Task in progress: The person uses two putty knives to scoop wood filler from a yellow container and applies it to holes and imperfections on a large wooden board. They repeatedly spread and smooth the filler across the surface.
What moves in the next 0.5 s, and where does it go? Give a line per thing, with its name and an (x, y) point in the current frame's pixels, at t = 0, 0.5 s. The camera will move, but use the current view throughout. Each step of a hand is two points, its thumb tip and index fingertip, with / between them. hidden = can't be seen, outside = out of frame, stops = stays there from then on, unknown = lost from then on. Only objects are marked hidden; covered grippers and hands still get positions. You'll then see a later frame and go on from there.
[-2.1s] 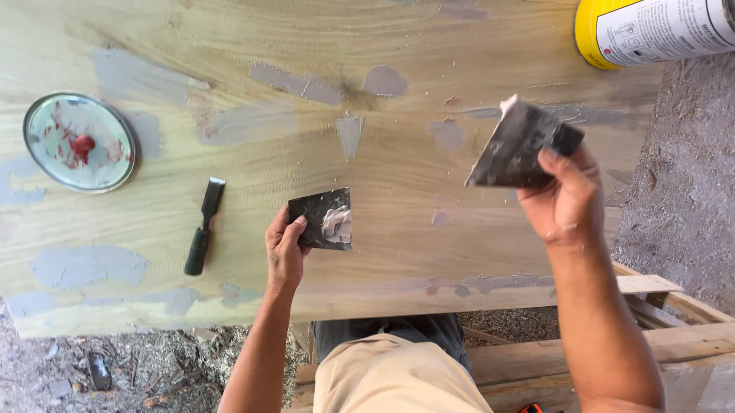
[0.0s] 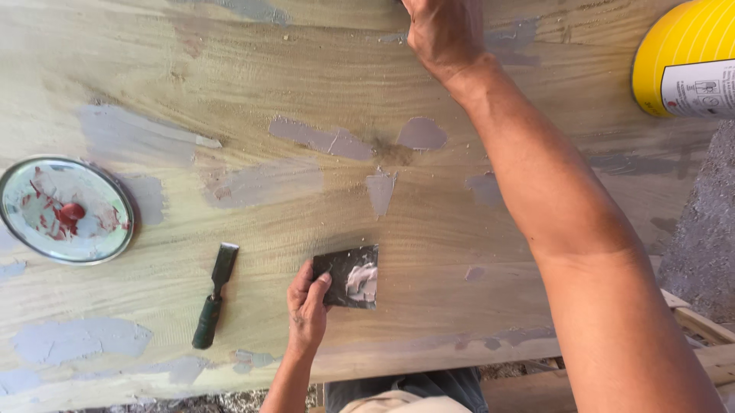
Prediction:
dark metal putty knife: (347, 276) (367, 226)
left hand: (325, 277)/(331, 270) (344, 226)/(350, 211)
right hand: (429, 1)/(419, 18) (473, 214)/(454, 206)

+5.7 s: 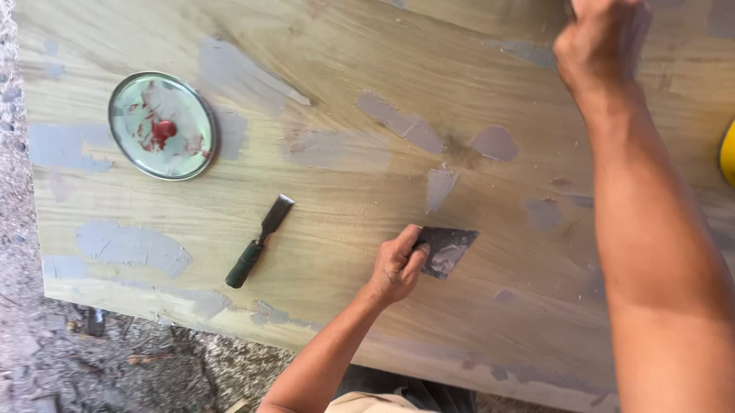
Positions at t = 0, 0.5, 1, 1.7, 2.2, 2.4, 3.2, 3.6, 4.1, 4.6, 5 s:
dark metal putty knife: (443, 250) (386, 261) (340, 259) (335, 258) (320, 202) (326, 205) (319, 219) (324, 226) (317, 233) (289, 264) (278, 269)
dark metal putty knife: hidden (376, 29) (362, 11) (343, 46) (347, 200) (351, 189) (407, 59) (393, 23) (372, 27) (406, 155) (394, 181)
left hand: (423, 247)/(423, 245) (366, 255)/(368, 256) (321, 257)/(325, 253) (318, 255)/(322, 253) (299, 207)/(308, 198) (305, 212)/(314, 202) (300, 227)/(309, 218) (304, 235)/(312, 232) (299, 241)/(306, 238) (270, 269)/(277, 260) (257, 273)/(266, 267)

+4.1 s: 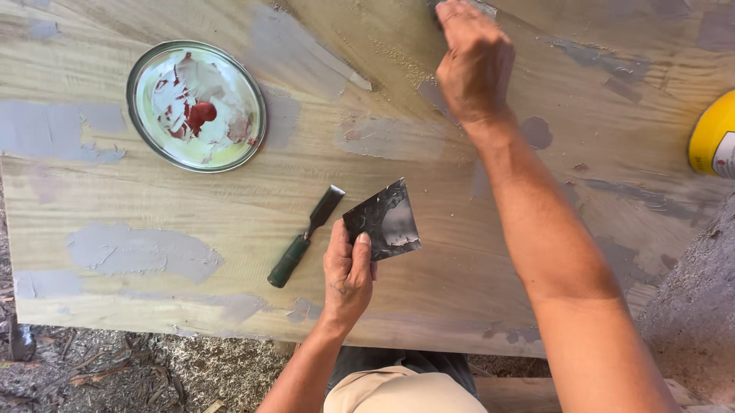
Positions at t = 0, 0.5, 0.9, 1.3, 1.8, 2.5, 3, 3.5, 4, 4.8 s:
dark metal putty knife: (382, 223) (348, 256) (340, 261) (322, 267) (321, 266) (350, 283) (367, 278) (370, 276) (368, 278) (377, 254)
dark metal putty knife: (457, 10) (487, 143) (474, 168) (459, 177) (464, 178) (545, 220) (595, 273) (540, 234) (479, 168) (486, 243)
left hand: (364, 231)/(370, 228) (328, 262)/(334, 253) (316, 268)/(325, 261) (296, 271)/(308, 261) (294, 272)/(306, 266) (328, 286)/(336, 277) (348, 279)/(356, 270) (352, 276)/(360, 270) (349, 278)/(355, 277) (357, 261)/(362, 258)
right hand: (461, 26)/outside (502, 150)/(501, 131) (502, 170)/(498, 157) (498, 179)/(491, 158) (499, 176)/(487, 155) (581, 243)/(564, 201) (615, 291)/(618, 257) (549, 251)/(550, 228) (487, 192)/(487, 166) (499, 258)/(492, 237)

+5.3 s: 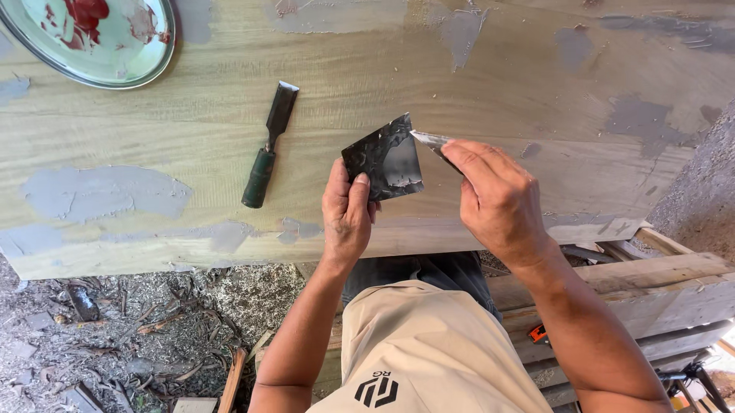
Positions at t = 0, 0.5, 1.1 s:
dark metal putty knife: (438, 147) (418, 187) (439, 194)
left hand: (361, 174)/(369, 162) (365, 175)/(371, 158) (381, 175)/(377, 150)
right hand: (469, 172)/(446, 149) (452, 208)/(423, 192) (458, 192)/(454, 171)

